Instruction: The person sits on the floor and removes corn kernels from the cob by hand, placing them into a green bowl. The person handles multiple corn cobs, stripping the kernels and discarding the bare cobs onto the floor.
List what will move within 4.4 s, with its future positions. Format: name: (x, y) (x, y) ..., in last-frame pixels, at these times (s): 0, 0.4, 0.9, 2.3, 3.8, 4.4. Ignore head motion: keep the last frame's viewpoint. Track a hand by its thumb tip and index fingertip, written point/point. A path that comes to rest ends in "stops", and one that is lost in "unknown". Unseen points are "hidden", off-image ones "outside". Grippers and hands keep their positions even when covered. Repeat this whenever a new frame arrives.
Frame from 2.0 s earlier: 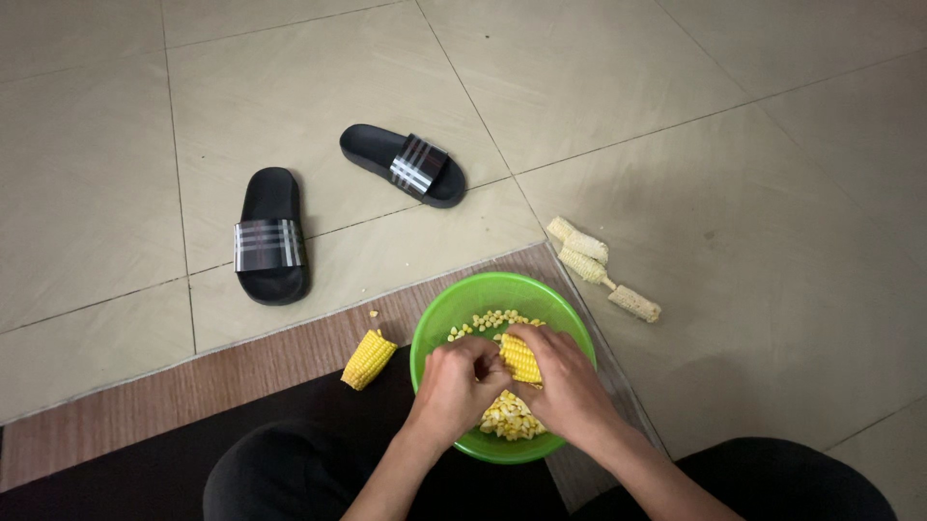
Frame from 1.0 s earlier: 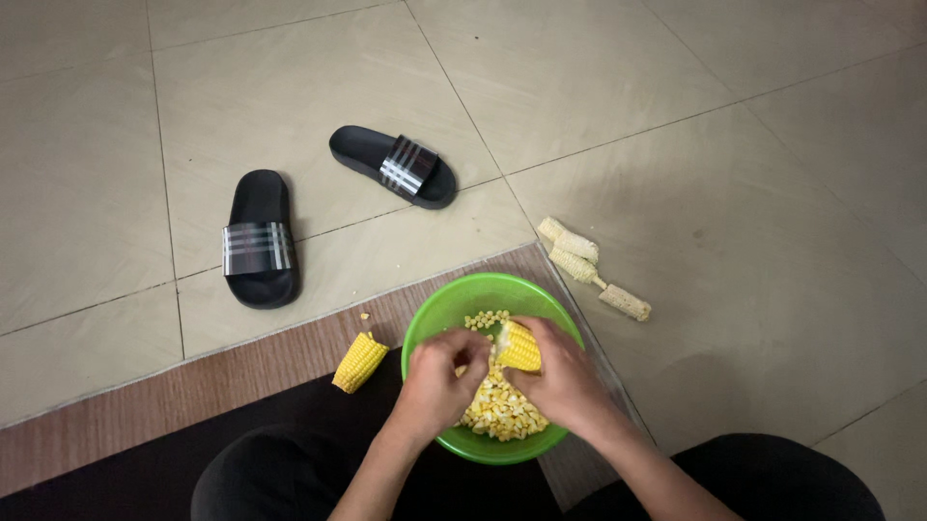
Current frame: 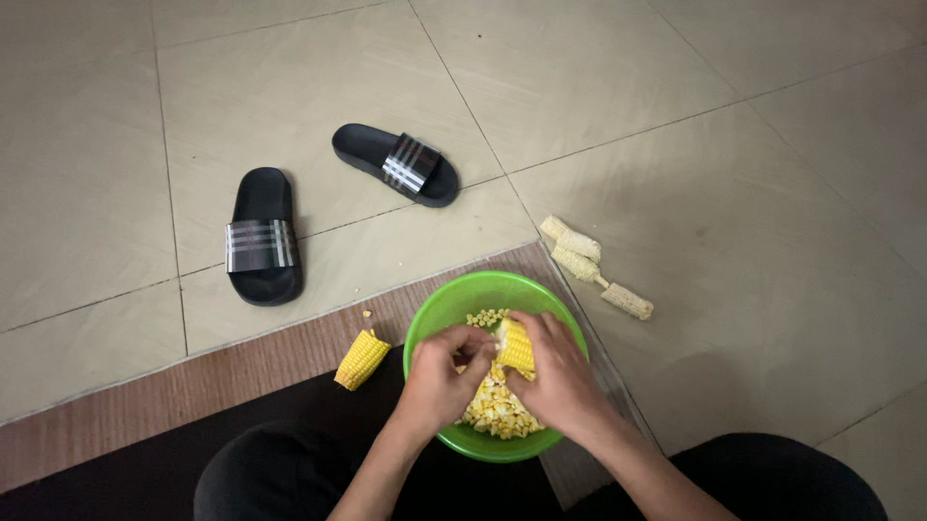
left hand: (494, 351)/(496, 347) (501, 351)/(492, 364) (492, 350)/(497, 346) (482, 355)/(493, 361) (488, 359)/(496, 353) (483, 372)/(484, 380)
right hand: (509, 372)/(512, 314) (518, 377)/(502, 325) (493, 375)/(504, 320) (502, 373)/(502, 321) (505, 373)/(510, 320) (529, 382)/(498, 336)

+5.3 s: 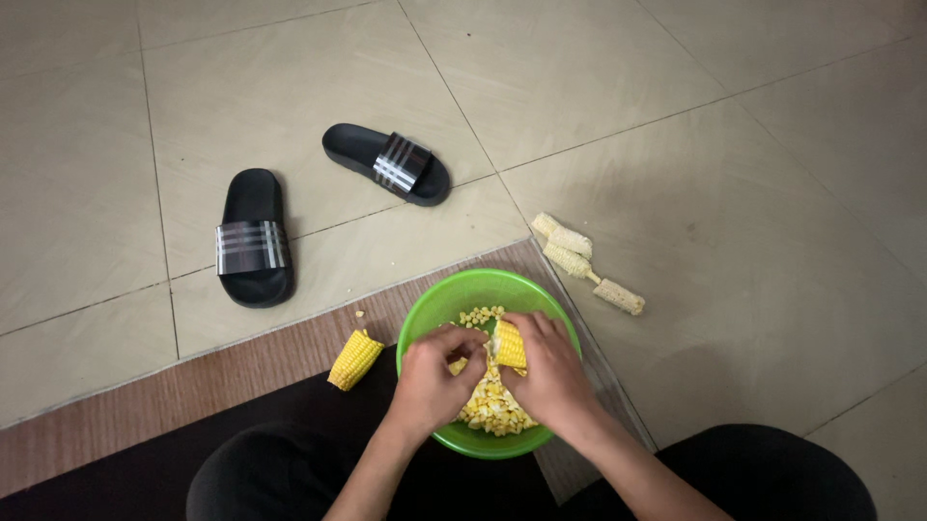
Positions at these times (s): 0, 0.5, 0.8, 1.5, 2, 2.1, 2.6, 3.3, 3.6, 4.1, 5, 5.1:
left hand: (480, 354)/(490, 342) (481, 350)/(478, 368) (476, 363)/(478, 371) (487, 347)/(490, 347) (478, 362)/(481, 358) (475, 360)/(482, 349) (484, 352)/(493, 343) (478, 356)/(484, 356) (479, 356)/(487, 359) (478, 364)/(473, 372) (486, 352)/(486, 355) (489, 347)/(486, 354)

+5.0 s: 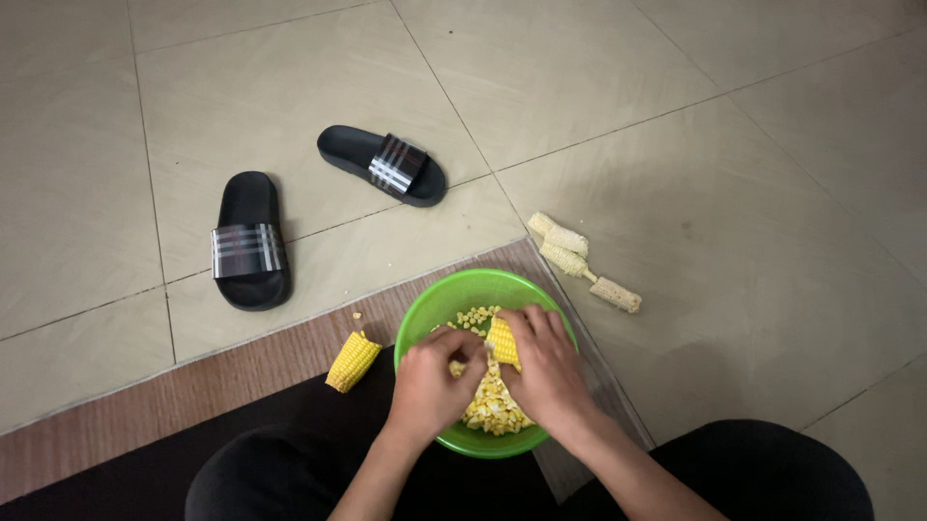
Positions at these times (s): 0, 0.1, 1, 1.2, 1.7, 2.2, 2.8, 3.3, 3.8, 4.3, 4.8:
yellow corn cob piece: (507, 343) (505, 346) (508, 345) (501, 349) (499, 355) (498, 357) (502, 352) (513, 337) (496, 346) (500, 349) (499, 364)
left hand: (483, 351)/(482, 354) (485, 346)/(483, 354) (487, 350)/(488, 349) (482, 351)/(474, 370) (475, 364)/(470, 373) (471, 364)/(476, 367) (478, 358)/(481, 360) (477, 358)/(480, 346) (473, 357)/(479, 359) (477, 355)/(476, 354) (470, 386)/(478, 362)
right hand: (503, 365)/(501, 311) (511, 367)/(495, 317) (503, 368)/(496, 313) (511, 372)/(486, 322) (499, 379)/(486, 326) (482, 378)/(484, 328) (493, 380)/(488, 322) (501, 358)/(506, 311) (512, 365)/(483, 319) (501, 373)/(483, 321) (492, 386)/(480, 336)

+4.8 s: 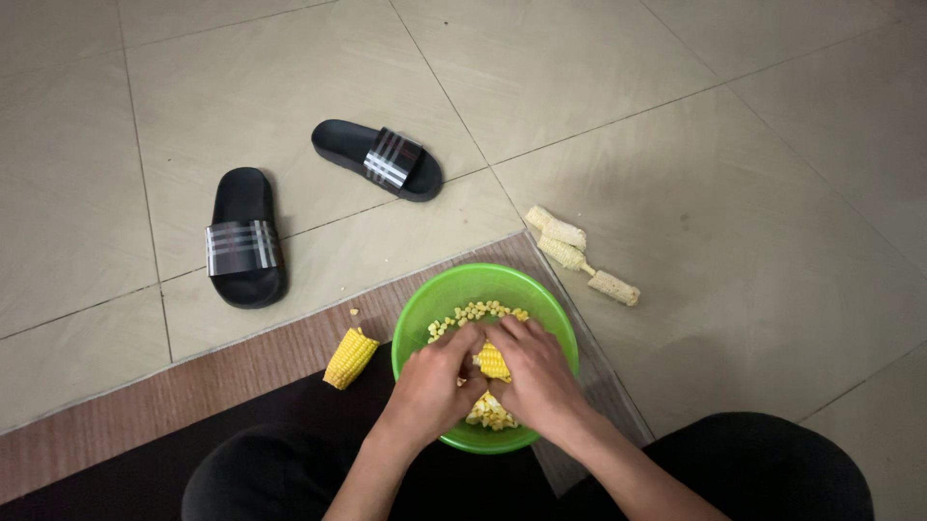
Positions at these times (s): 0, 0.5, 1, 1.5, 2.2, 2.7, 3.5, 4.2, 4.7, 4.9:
left hand: (468, 382)/(476, 358) (472, 364)/(472, 356) (477, 360)/(471, 353) (484, 357)/(483, 343) (479, 355)/(480, 352) (476, 356)/(483, 337) (478, 359)/(484, 347) (489, 354)/(486, 351) (484, 358)/(485, 350) (483, 366)/(477, 359)
right hand: (490, 382)/(477, 332) (496, 367)/(489, 314) (488, 372)/(477, 325) (495, 368)/(488, 320) (492, 376)/(491, 322) (486, 364)/(494, 313) (491, 385)/(480, 339) (491, 373)/(488, 328) stops

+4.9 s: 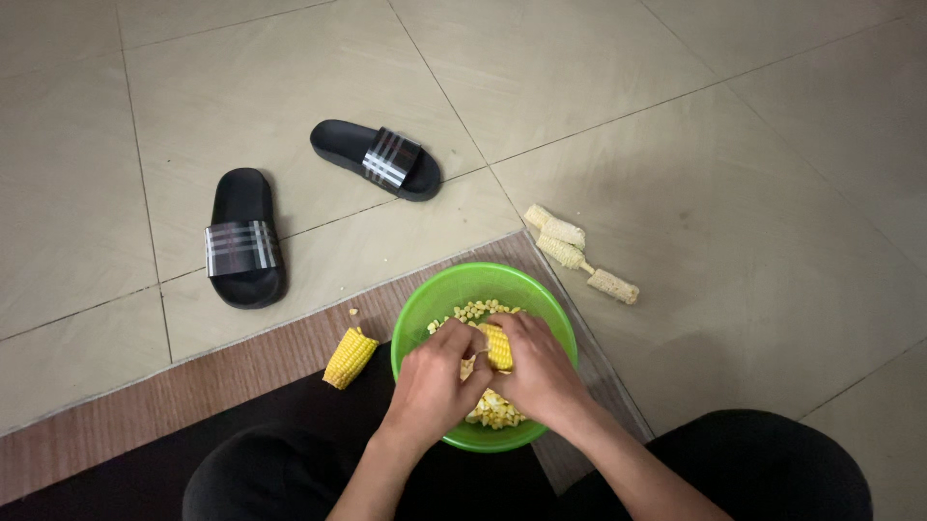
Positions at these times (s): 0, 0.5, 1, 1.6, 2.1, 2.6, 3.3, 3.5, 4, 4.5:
left hand: (482, 363)/(476, 357) (479, 353)/(482, 335) (475, 375)/(488, 341) (475, 374)/(482, 354) (487, 368)/(486, 346) (478, 364)/(480, 354) (487, 368)/(488, 346) (482, 372)/(481, 348) stops

